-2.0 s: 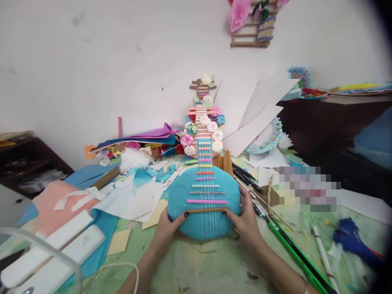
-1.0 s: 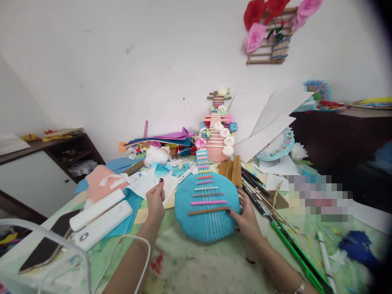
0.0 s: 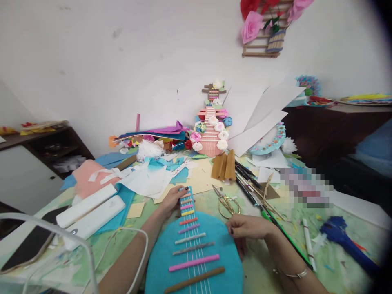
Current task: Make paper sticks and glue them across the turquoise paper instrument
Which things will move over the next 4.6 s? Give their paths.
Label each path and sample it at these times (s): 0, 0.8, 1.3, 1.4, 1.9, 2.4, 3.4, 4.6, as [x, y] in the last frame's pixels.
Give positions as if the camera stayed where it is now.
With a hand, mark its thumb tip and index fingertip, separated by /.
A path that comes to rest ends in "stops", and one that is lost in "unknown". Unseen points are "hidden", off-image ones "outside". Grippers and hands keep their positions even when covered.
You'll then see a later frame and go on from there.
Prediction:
turquoise paper instrument: [194, 252] [197, 243] stops
white paper sheet: [149, 180] [141, 177] [146, 173] [145, 172] [145, 176] [143, 178] [149, 180] [149, 176]
left hand: [189, 188]/[186, 192] [162, 185]/[159, 176] [149, 173]/[152, 170] [145, 169]/[147, 167] [149, 178]/[144, 167] [139, 177]/[139, 174] [126, 179]/[123, 178] [140, 168]/[141, 165]
right hand: [226, 232]/[225, 245] [211, 222]/[209, 222] [211, 218]/[210, 222] stops

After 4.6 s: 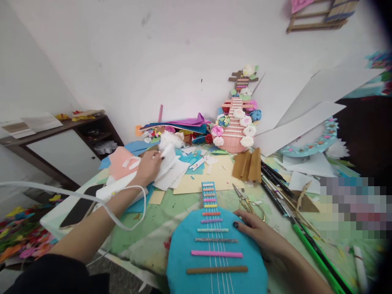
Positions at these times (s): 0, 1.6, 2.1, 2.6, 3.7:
turquoise paper instrument: [216, 243] [216, 243] [216, 243] [216, 243] [220, 230]
white paper sheet: [170, 167] [170, 147] [145, 138] [153, 149] [155, 156]
turquoise crepe paper: [190, 163] [190, 163] [163, 157] [165, 156] [163, 166]
left hand: [162, 159]/[163, 156] [166, 165]/[164, 154] [146, 153]/[145, 149] [154, 158]/[145, 147] [159, 183]/[157, 182]
right hand: [234, 221]/[230, 224] [235, 221]/[232, 224] [235, 221]/[232, 224] [235, 221]/[231, 223] [242, 208]/[236, 207]

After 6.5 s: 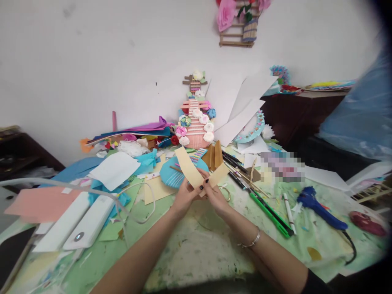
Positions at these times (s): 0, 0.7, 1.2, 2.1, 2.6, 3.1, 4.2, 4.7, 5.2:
L-shaped cream paper sheet: [196, 176] [179, 173] [173, 174] [181, 178] [181, 179] [180, 180] [182, 184] [178, 189] [178, 189]
gold-handled scissors: [224, 192] [214, 192] [224, 185] [220, 199] [222, 198] [221, 198] [218, 197] [217, 199] [216, 200]
left hand: [204, 185]/[200, 175] [186, 180]/[181, 182] [185, 179]/[182, 174] [194, 185]/[191, 182] [193, 185]/[189, 181] [192, 186]/[189, 181] [168, 171]/[163, 169] [213, 170]/[211, 172] [212, 174]/[211, 174]
right hand: [203, 179]/[196, 172] [219, 195]/[217, 189] [217, 187]/[218, 180] [208, 189]/[211, 195] [210, 187]/[211, 194] [210, 189]/[211, 194] [207, 191]/[218, 198] [205, 194]/[217, 200] [204, 196]/[216, 203]

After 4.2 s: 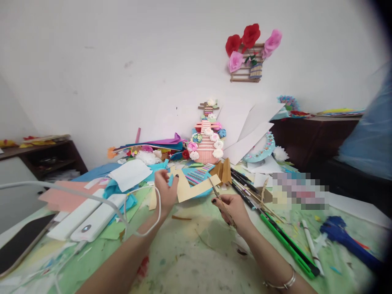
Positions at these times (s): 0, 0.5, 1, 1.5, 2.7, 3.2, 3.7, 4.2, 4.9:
gold-handled scissors: [221, 203] [220, 205] [220, 207] [228, 191] [220, 204] [220, 204] [222, 200] [220, 204] [221, 206]
small cream paper piece: hidden [212, 183] [210, 185] [201, 178] [208, 186] stops
left hand: [176, 175]/[172, 174] [218, 178]/[216, 181] [217, 182]/[216, 184] [205, 176]/[203, 179] [209, 184]/[207, 187] [209, 184]/[206, 189] [205, 183]/[202, 184] [208, 185]/[205, 187] [210, 187]/[208, 190]
right hand: [211, 198]/[222, 210] [209, 202]/[221, 212] [208, 204]/[220, 216] [221, 189]/[223, 199] [210, 200]/[214, 208] [210, 199]/[217, 212] [214, 195]/[216, 207] [212, 198]/[213, 208] [210, 199]/[217, 212]

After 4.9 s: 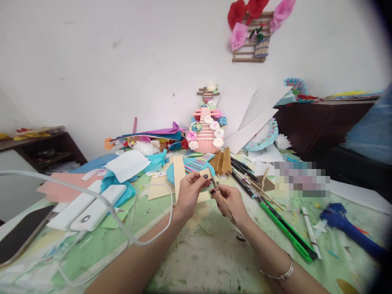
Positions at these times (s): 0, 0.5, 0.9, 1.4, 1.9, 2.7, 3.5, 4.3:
gold-handled scissors: [220, 195] [221, 194] [227, 190] [229, 195] [231, 203] stops
small cream paper piece: [206, 174] [206, 175] [206, 175] [215, 184] [218, 181] [218, 181] [217, 181] [214, 187]
left hand: [209, 177]/[207, 179] [209, 176]/[205, 180] [209, 177]/[204, 180] [215, 185]/[214, 186] [217, 185]/[215, 183] [215, 184]/[212, 184] [216, 183]/[200, 181] [210, 187]/[205, 189]
right hand: [209, 189]/[217, 201] [210, 187]/[221, 200] [233, 190]/[228, 185] [220, 187]/[217, 187] [222, 185]/[222, 181] [220, 184]/[224, 186] [220, 183]/[231, 185] [218, 186]/[217, 191]

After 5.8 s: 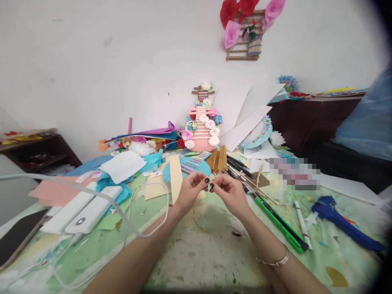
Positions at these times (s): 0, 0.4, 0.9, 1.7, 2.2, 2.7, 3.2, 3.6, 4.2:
gold-handled scissors: [225, 199] [225, 199] [225, 199] [225, 199] [225, 193] [219, 179] [213, 191] stops
small cream paper piece: [210, 180] [208, 181] [212, 180] [212, 183] [205, 179] [198, 174] [201, 175] stops
left hand: [210, 179]/[206, 181] [209, 178]/[203, 186] [209, 183]/[211, 192] [212, 181]/[212, 183] [210, 183]/[207, 181] [201, 175]/[196, 174] stops
right hand: [211, 184]/[212, 189] [211, 184]/[210, 186] [218, 186]/[214, 187] [219, 183]/[214, 184] [232, 196]/[231, 190] [214, 182]/[216, 179] [201, 194]/[213, 192] stops

